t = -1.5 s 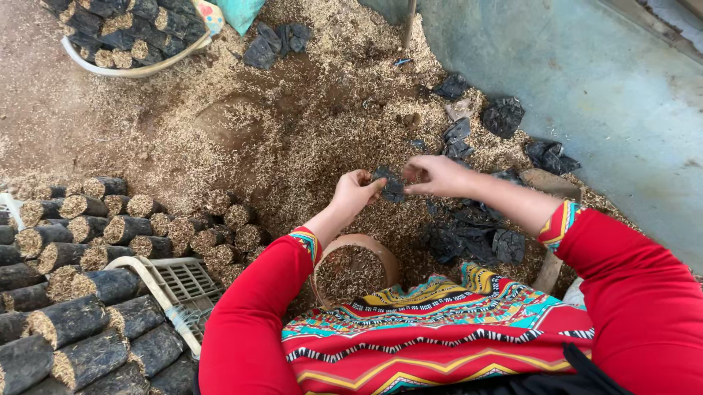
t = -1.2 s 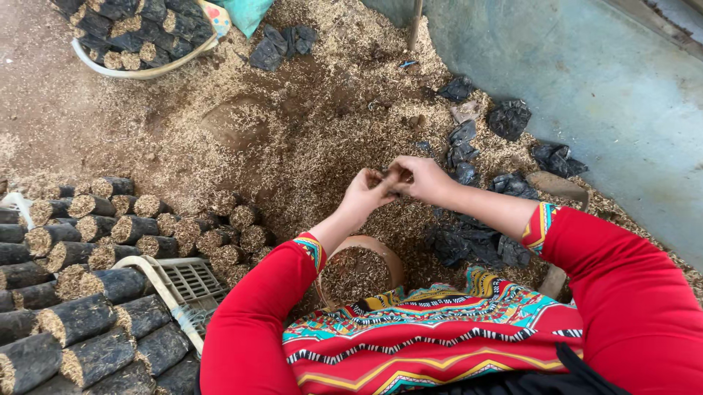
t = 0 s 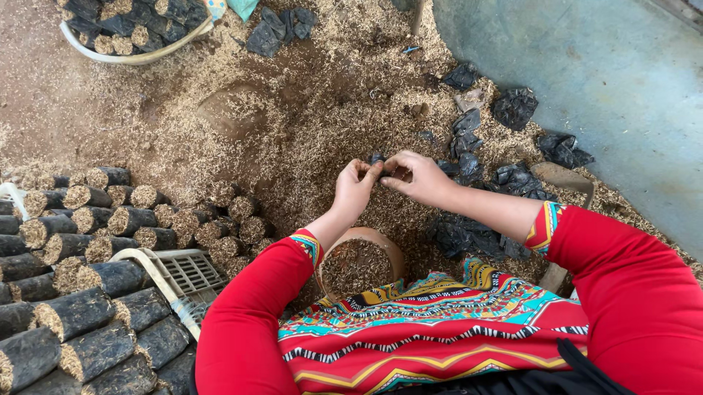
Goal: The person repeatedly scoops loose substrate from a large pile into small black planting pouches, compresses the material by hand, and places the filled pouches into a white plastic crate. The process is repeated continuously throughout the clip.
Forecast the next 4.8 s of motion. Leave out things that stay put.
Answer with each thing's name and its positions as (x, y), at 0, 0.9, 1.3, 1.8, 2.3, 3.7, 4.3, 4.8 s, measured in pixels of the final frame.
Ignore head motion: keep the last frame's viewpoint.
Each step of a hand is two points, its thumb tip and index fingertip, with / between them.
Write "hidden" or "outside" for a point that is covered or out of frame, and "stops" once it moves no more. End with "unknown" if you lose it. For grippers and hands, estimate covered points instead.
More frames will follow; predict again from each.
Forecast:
small black planting pouch: (378, 165) (382, 165) (378, 168) (382, 163) (378, 160) (355, 158) (326, 188) (311, 199)
left hand: (380, 165)/(373, 174) (378, 174)/(366, 162) (387, 177)/(368, 151) (387, 172)/(368, 158) (377, 170)/(362, 155) (342, 182)/(355, 165) (316, 189)/(316, 184) (303, 200)/(307, 193)
right hand: (387, 178)/(389, 171) (397, 165)/(403, 162) (396, 175)/(391, 165) (393, 169)/(394, 160) (394, 167)/(396, 160) (364, 158)/(363, 148) (382, 189)/(371, 185) (407, 127)/(403, 114)

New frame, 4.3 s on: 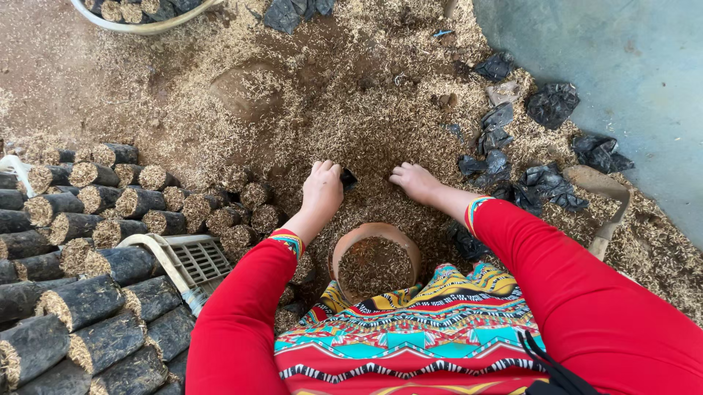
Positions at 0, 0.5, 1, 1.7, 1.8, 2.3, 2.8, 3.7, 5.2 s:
small black planting pouch: (346, 180) (330, 191) (347, 194) (357, 196) (352, 192) (360, 201) (370, 209) (367, 202) (371, 200)
left hand: (336, 182)/(338, 176) (323, 193)/(327, 185) (336, 191)/(340, 185) (359, 204)/(360, 195) (360, 203)/(359, 193) (357, 210)/(362, 197) (357, 207)/(362, 199) (356, 205)/(360, 190) (357, 203)/(363, 188)
right hand: (403, 183)/(391, 179) (437, 120)/(434, 106) (377, 212)/(357, 193) (355, 189)/(356, 177) (358, 201)/(354, 179) (361, 160)/(346, 149) (402, 170)/(399, 160) (414, 208)/(403, 200) (395, 229)/(386, 201)

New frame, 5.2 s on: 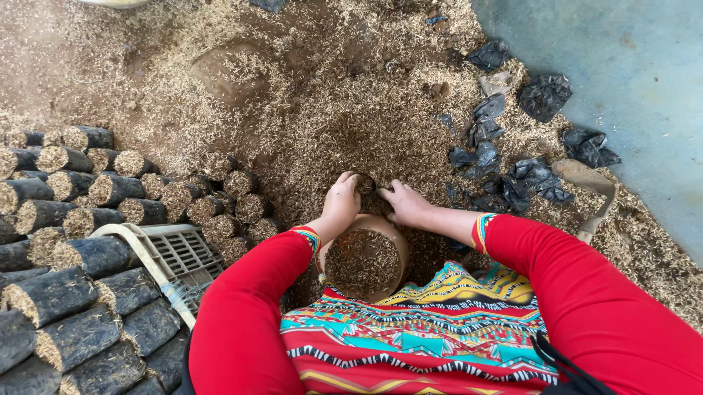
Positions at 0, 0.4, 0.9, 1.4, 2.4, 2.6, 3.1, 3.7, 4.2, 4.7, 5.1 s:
small black planting pouch: (366, 190) (359, 191) (360, 194) (357, 195) (350, 195) (353, 190) (354, 191) (348, 200) (354, 201) (353, 198) (351, 203)
left hand: (352, 193)/(358, 178) (347, 198)/(355, 181) (349, 195)/(354, 180) (339, 197)/(346, 189) (339, 195)/(342, 178) (338, 197)/(341, 181) (338, 194)/(341, 180) (341, 194)/(338, 198) (347, 197)/(345, 209) (347, 201)/(352, 212) (350, 200)/(354, 207)
right hand: (390, 219)/(380, 191) (380, 186)/(374, 175) (370, 200)/(366, 196) (381, 220)/(369, 192) (359, 198)/(355, 195) (373, 176)/(358, 163) (368, 190)/(359, 176) (354, 202)/(347, 198) (385, 168)/(367, 156) (373, 188)/(369, 184) (352, 199)/(343, 194)

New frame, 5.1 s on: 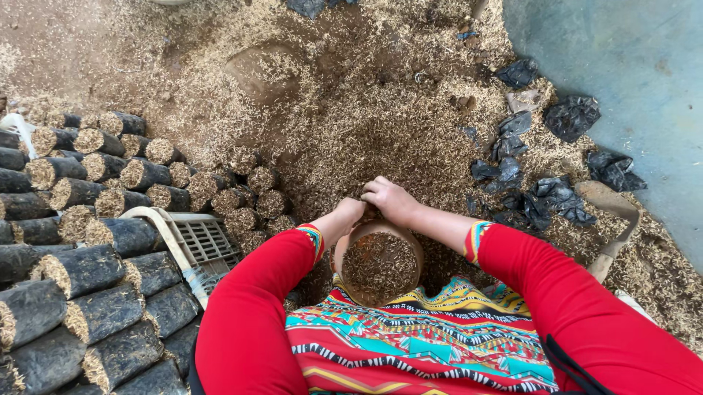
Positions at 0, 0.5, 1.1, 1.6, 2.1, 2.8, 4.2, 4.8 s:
small black planting pouch: (369, 207) (376, 200) (365, 204) (372, 204) (371, 205) (373, 204) (377, 236) (375, 237)
left hand: (368, 204)/(372, 212) (364, 192)/(348, 192) (360, 203)/(355, 204) (361, 202)/(358, 211) (361, 202)/(363, 214) (361, 201)/(354, 210) (373, 238)/(373, 241) (376, 239)/(379, 237)
right hand: (372, 203)/(364, 197) (390, 184)/(382, 178) (379, 207)/(370, 203) (401, 193)/(402, 186) (488, 86)/(501, 70) (391, 186)/(386, 183) (394, 276)/(381, 267) (413, 267)/(386, 261)

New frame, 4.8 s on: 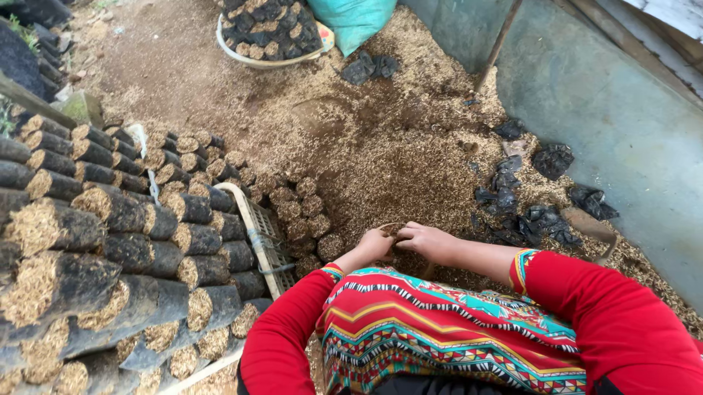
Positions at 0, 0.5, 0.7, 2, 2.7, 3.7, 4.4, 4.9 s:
small black planting pouch: (391, 232) (390, 236) (394, 236) (386, 235) (399, 226) (402, 219) (335, 223) (313, 251)
left hand: (392, 239)/(394, 241) (391, 236)/(381, 230) (394, 236)/(386, 231) (389, 257)/(391, 253) (387, 237)/(387, 232) (386, 223)/(392, 229) (326, 220)/(325, 226) (316, 247)/(315, 253)
right hand: (420, 251)/(399, 245) (408, 247)/(397, 240) (411, 245)/(398, 237) (412, 250)/(391, 241) (413, 223)/(409, 218) (410, 201)/(408, 197) (337, 216)/(342, 215) (473, 217)/(466, 201)

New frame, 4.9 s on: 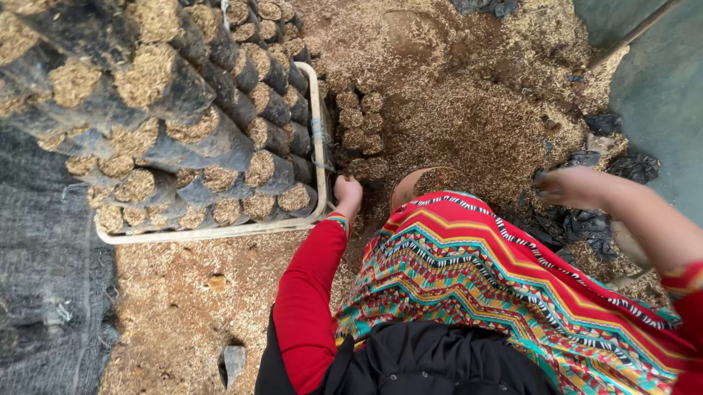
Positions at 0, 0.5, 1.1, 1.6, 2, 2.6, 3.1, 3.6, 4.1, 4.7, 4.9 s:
small black planting pouch: (348, 176) (343, 162) hidden hidden hidden hidden hidden hidden hidden hidden hidden
small black planting pouch: hidden hidden hidden (547, 186) (547, 186) (538, 192) (556, 194) (542, 191) (560, 184) (572, 165) (561, 170)
left hand: (352, 173)/(349, 178) (339, 158)/(337, 168) (398, 165)/(394, 166) (461, 178)/(461, 178) (506, 175)/(505, 174) (495, 184)/(493, 184) (519, 189)/(517, 179) (543, 190)/(534, 191) (560, 176)/(557, 173) (584, 179)/(576, 158) (574, 173)/(570, 160)
right hand: (536, 201)/(532, 183) (571, 225)/(571, 213) (589, 218)/(570, 211) (537, 261)/(519, 242) (515, 229)/(522, 192) (534, 211)/(536, 191) (556, 205)/(558, 190) (589, 213)/(585, 208) (580, 175)/(576, 173) (578, 169)/(572, 168) (570, 170)/(565, 168)

